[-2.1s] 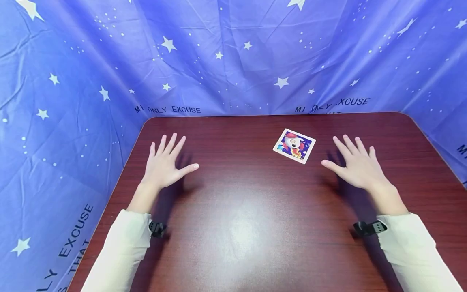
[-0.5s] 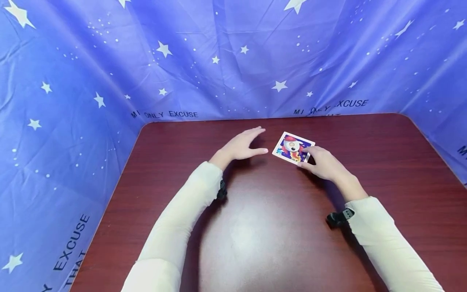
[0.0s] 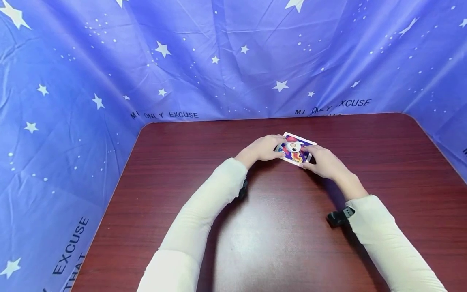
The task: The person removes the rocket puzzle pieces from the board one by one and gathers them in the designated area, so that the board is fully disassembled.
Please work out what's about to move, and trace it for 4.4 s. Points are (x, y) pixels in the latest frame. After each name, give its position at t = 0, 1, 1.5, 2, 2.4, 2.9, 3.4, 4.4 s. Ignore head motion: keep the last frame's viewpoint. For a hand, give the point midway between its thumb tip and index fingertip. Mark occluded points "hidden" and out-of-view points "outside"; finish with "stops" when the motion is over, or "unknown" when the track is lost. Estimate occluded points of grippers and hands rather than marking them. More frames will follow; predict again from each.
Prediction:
square wooden puzzle board: (295, 150) (289, 152) (275, 158) (263, 173) (261, 178) (260, 183) (259, 186) (261, 193)
left hand: (290, 148) (282, 154) (270, 163) (258, 178) (255, 184) (254, 190) (253, 194) (254, 202)
right hand: (306, 157) (298, 161) (286, 168) (276, 181) (275, 187) (274, 194) (274, 195) (278, 201)

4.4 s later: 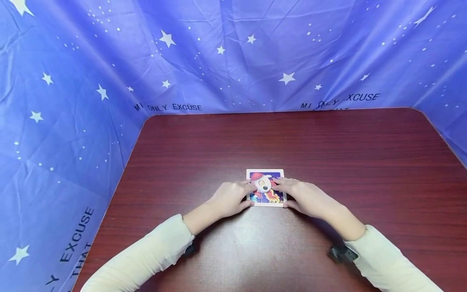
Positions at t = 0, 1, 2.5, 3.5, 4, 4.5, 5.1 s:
left hand: (259, 197) (255, 185) (257, 181) stops
right hand: (283, 196) (278, 203) (272, 200) (271, 194) unknown

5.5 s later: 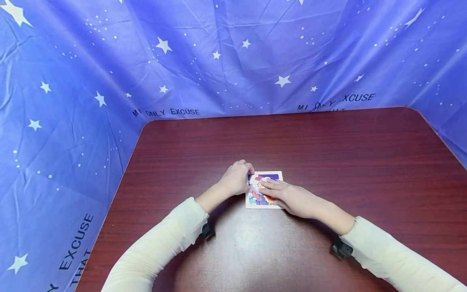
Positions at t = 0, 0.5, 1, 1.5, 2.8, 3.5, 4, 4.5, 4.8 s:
red and pink puzzle piece: (255, 177) (256, 177) (256, 178) (256, 178) (258, 178) (234, 179) (213, 178) (195, 178) (191, 176)
left hand: (256, 183) (256, 183) (258, 181) (258, 180) (260, 175) (235, 176) (213, 176) (195, 175) (192, 173)

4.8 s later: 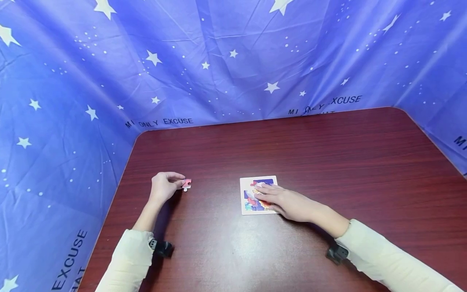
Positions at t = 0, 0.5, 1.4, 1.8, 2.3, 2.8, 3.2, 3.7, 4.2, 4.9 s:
left hand: (186, 181) (184, 181) (189, 179) (187, 179) (187, 179) (186, 179) (189, 175) (222, 173) (252, 185) (257, 187)

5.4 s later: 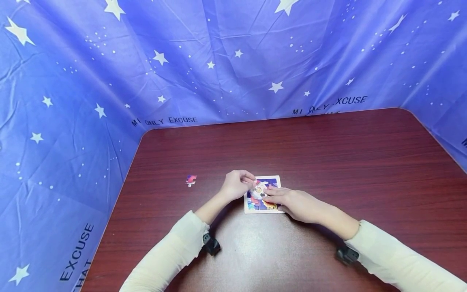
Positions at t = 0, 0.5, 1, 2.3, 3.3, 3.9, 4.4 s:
purple and white puzzle piece: (261, 182) (261, 183) (262, 182) (254, 179) (235, 184) (219, 183) (207, 179)
left hand: (259, 183) (261, 184) (261, 183) (253, 178) (233, 183) (218, 181) (206, 178)

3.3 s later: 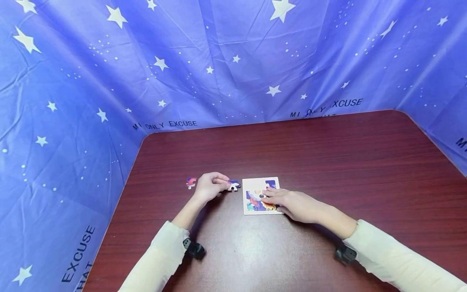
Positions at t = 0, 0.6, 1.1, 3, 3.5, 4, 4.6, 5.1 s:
purple and white puzzle piece: (233, 185) (218, 184) (207, 181) stops
left hand: (232, 184) (217, 183) (205, 179) (207, 178) (207, 178) (206, 178) (213, 173) (245, 174)

